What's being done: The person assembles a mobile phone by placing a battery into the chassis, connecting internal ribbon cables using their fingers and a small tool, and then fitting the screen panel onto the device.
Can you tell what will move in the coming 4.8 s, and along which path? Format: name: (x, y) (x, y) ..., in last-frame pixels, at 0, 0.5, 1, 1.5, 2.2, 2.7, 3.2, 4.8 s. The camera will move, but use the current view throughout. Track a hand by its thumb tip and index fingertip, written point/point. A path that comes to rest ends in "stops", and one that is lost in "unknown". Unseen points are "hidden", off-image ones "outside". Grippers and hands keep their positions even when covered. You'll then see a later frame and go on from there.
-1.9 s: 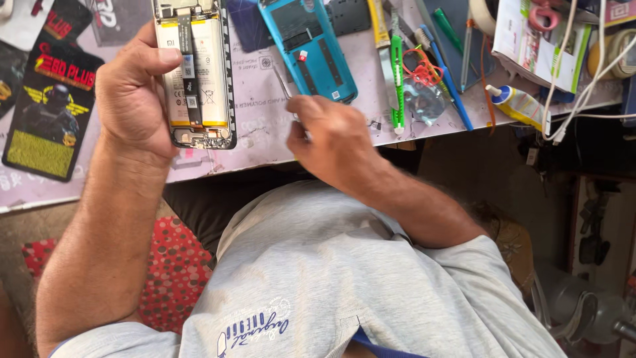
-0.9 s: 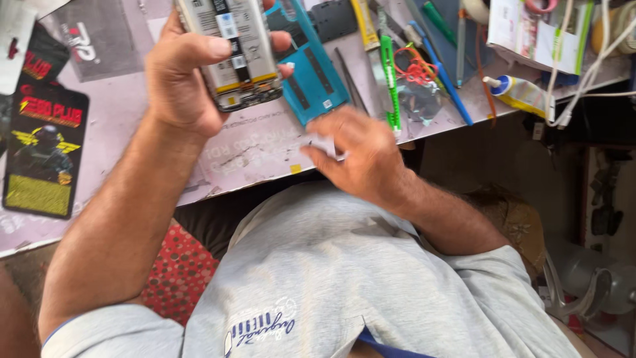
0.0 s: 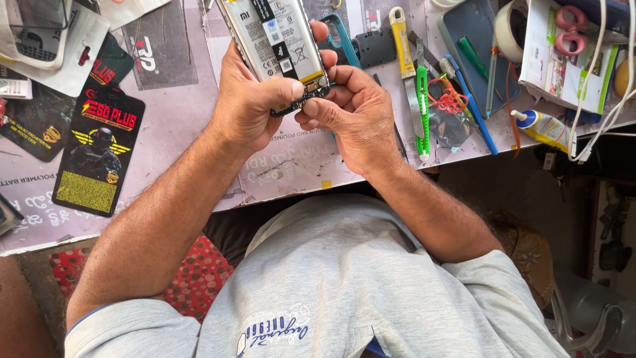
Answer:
opened phone chassis with battery: (275, 42) (270, 36) (274, 39) (278, 43) (278, 44) (277, 43) (264, 41) outside
left hand: (304, 85)/(305, 27) (301, 87)/(299, 25) (297, 93)/(295, 31) (295, 94)/(296, 38) (296, 93)/(294, 40) (297, 94)/(295, 41) (289, 86)/(286, 28) (240, 44)/outside
right hand: (312, 104)/(317, 76) (329, 92)/(315, 78) (331, 88)/(319, 81) (333, 90)/(322, 82) (325, 89)/(315, 84) (332, 91)/(318, 82) (334, 112)/(343, 96) (388, 2)/outside

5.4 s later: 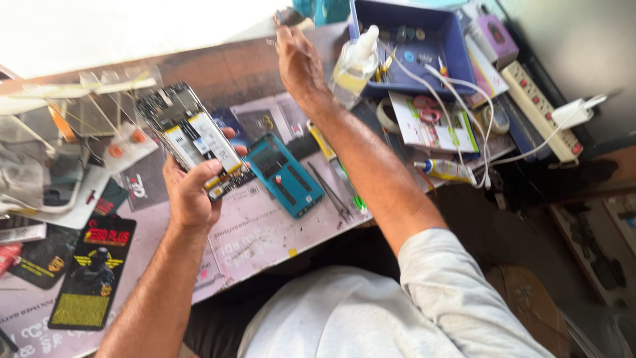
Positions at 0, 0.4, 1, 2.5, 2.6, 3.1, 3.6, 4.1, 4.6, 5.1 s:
opened phone chassis with battery: (196, 141) (201, 144) (214, 155) (48, 150) (41, 150) (30, 154) (26, 153) (24, 159) (78, 168) (237, 230)
small circuit board: (272, 42) hidden hidden (272, 56) (272, 56) (272, 56) (272, 56) (272, 56) (272, 56) hidden
small silvery plastic pouch: (379, 192) (379, 192) (385, 202) (286, 97) (286, 97) (286, 97) (286, 97) (286, 97) (286, 97) hidden
left hand: (216, 165)/(210, 125) (218, 174)/(217, 139) (225, 180)/(228, 145) (49, 162)/(45, 124) (43, 163)/(43, 121) (31, 163)/(40, 123) (27, 162)/(29, 124) (25, 168)/(30, 128) (136, 173)/(134, 151) (256, 272)/(241, 237)
right hand: (284, 44)/(284, 39) (318, 114)/(319, 109) (391, 211)/(392, 196) (144, 134)/(133, 123) (135, 130)/(130, 121) (110, 123)/(116, 118) (111, 125)/(110, 114) (106, 132)/(110, 119) (159, 157)/(152, 149) (276, 224)/(272, 215)

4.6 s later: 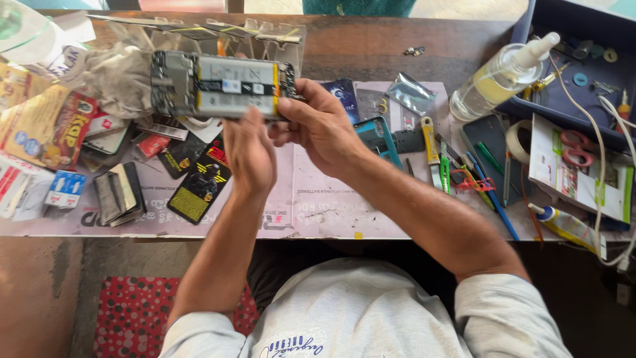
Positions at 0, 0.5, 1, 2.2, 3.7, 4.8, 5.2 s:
opened phone chassis with battery: (224, 86) (311, 194) (311, 198) (316, 202) (308, 198) (319, 190) (311, 187)
metal tweezers: (409, 169) (409, 169) (409, 169) (409, 169) (409, 169) (409, 169) (415, 189)
left hand: (260, 107)/(264, 90) (313, 238)/(315, 200) (308, 227)/(319, 189) (301, 227)/(324, 202) (313, 225)/(329, 205) (313, 223)/(338, 209) (332, 231)/(342, 196)
right hand: (284, 100)/(279, 92) (348, 204)/(346, 196) (346, 225)/(344, 213) (352, 219)/(347, 207) (349, 224)/(348, 209) (442, 221)/(447, 206) (426, 216)/(427, 192)

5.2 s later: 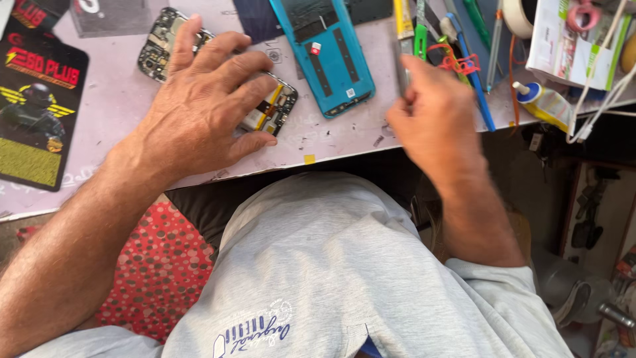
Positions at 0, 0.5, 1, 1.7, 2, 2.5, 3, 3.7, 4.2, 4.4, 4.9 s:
opened phone chassis with battery: (219, 76) (221, 71) (224, 76) (225, 77) (224, 77) (230, 75) (225, 86) (214, 78) (214, 73) (212, 64) (250, 98)
metal tweezers: (403, 80) (326, 155) (321, 153) (312, 155) (311, 155) (325, 152) (407, 55) (381, 73) stops
left hand: (268, 140)/(274, 84) (270, 138)/(265, 110) (266, 128)/(264, 114) (267, 130)/(268, 118) (269, 130)/(275, 118) (271, 125)/(278, 116) (224, 108)/(225, 81) (221, 145)/(214, 115) (224, 138)/(213, 115) (232, 134)/(218, 107) (262, 92)/(268, 56)
right hand: (396, 97)/(401, 61) (324, 153)/(325, 154) (315, 154)/(318, 153) (308, 157)/(312, 158) (306, 157)/(311, 158) (318, 152)/(325, 150) (393, 91)/(413, 41) (274, 102)/(273, 82) (259, 103)/(274, 80) (265, 87)/(273, 58) (275, 54)/(274, 37)

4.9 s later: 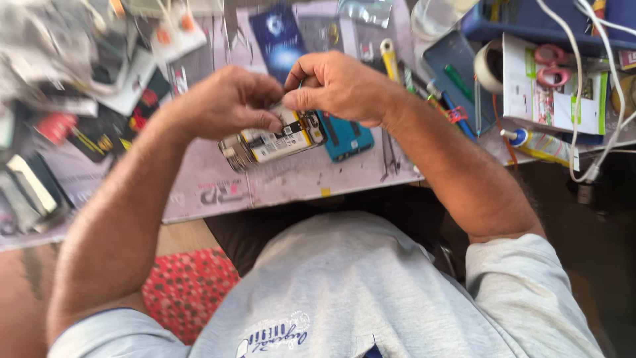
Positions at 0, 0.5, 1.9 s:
opened phone chassis with battery: (273, 137) outside outside
left hand: (281, 133)/(286, 110) outside outside
right hand: (285, 105)/(287, 96) outside outside

